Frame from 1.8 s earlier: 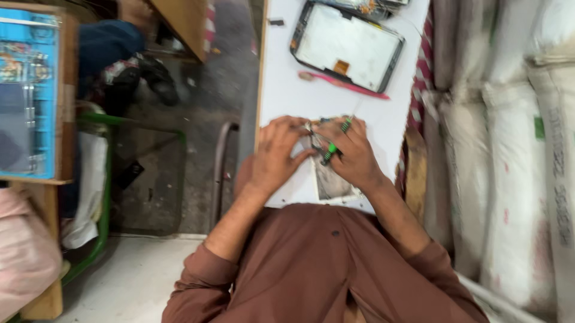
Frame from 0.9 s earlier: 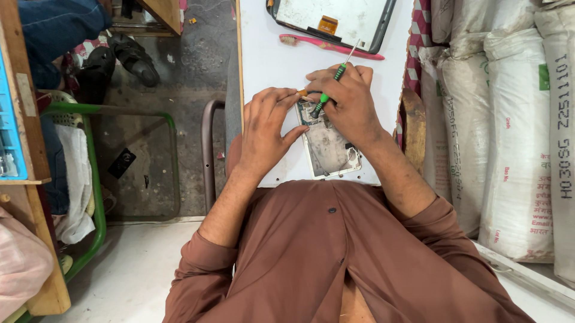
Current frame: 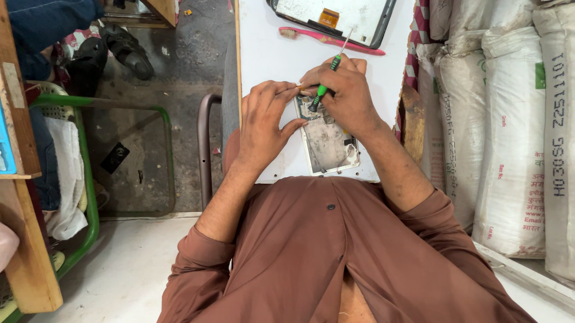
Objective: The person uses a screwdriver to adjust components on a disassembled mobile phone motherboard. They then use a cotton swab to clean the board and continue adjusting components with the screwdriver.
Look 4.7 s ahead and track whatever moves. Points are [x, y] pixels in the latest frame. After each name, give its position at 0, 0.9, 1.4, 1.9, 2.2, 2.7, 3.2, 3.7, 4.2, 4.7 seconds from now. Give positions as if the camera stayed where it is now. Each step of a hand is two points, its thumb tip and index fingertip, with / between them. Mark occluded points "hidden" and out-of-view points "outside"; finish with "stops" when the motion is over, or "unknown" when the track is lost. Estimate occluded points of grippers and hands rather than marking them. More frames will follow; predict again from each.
green and black screwdriver: [327, 79] [335, 87] [337, 88] [337, 86] [336, 86] [343, 104] [390, 131] hidden hidden hidden
left hand: [306, 125]/[296, 90] [306, 123]/[298, 87] [306, 123]/[300, 89] [305, 122]/[300, 89] [305, 116]/[300, 91] [303, 103]/[302, 96] [294, 98]/[290, 83] outside outside outside
right hand: [314, 89]/[302, 84] [324, 92]/[308, 95] [313, 97]/[308, 95] [311, 92]/[308, 89] [308, 97]/[305, 89] [320, 119]/[319, 93] [367, 121]/[370, 101] outside outside/[571, 205] [566, 177]/[555, 172]

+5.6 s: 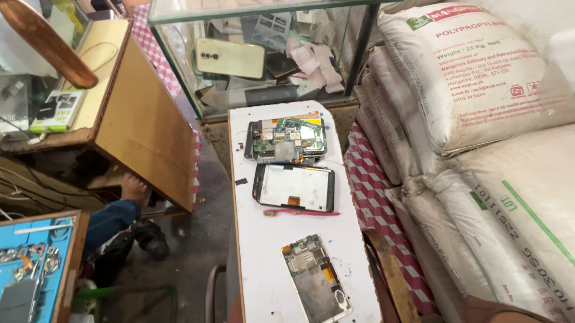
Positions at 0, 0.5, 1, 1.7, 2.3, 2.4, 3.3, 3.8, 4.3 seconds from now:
green and black screwdriver: hidden [348, 274] [312, 267] [314, 260] stops
left hand: [154, 195]/[145, 187] [267, 269]/[264, 262] [280, 252]/[275, 243] [282, 250]/[276, 249] [282, 250]/[276, 248] [282, 250]/[277, 248] [281, 253]/[277, 248] [280, 254]/[278, 247] [281, 267]/[280, 249]
right hand: [537, 267]/[530, 255] [329, 270]/[324, 257] [300, 275]/[296, 268] [302, 263]/[296, 257] [294, 277]/[294, 261] [295, 274]/[294, 258] stops

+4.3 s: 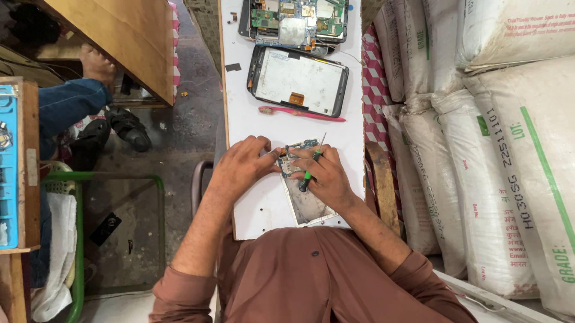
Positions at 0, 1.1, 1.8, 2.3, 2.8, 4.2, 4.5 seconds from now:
left hand: [277, 172]/[278, 152] [277, 160]/[280, 151] [274, 163]/[273, 155] [276, 164]/[277, 157] [270, 158]/[277, 152] [274, 163]/[280, 153] [272, 159]/[277, 154]

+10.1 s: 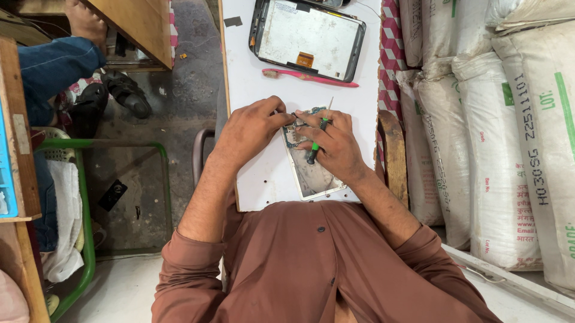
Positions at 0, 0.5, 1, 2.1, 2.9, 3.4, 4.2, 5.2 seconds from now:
green and black screwdriver: [319, 136] [319, 137] [319, 136] [319, 137] [318, 137] [318, 137] [313, 136] [307, 141]

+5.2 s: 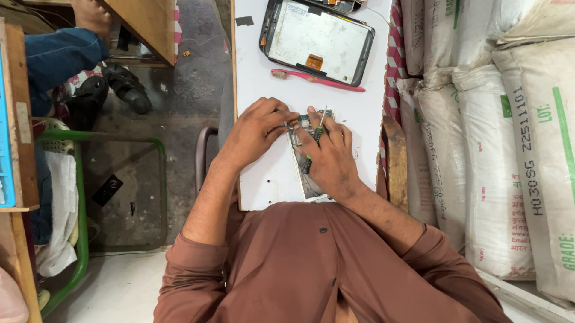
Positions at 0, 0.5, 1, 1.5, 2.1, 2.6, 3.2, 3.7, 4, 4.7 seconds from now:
green and black screwdriver: [315, 141] [307, 142] [354, 150] [382, 139] [377, 140] [377, 138] [375, 138] stops
left hand: [286, 131]/[295, 115] [286, 134]/[293, 118] [290, 136]/[288, 126] [293, 136]/[301, 130] [295, 136]/[299, 130] [298, 139]/[302, 130] [300, 136]/[301, 130] [295, 136]/[295, 130] [294, 142]/[293, 136] [293, 140]/[297, 130]
right hand: [300, 148]/[298, 127] [296, 147]/[296, 126] [330, 149]/[334, 134] [363, 131]/[366, 123] [357, 132]/[362, 126] stops

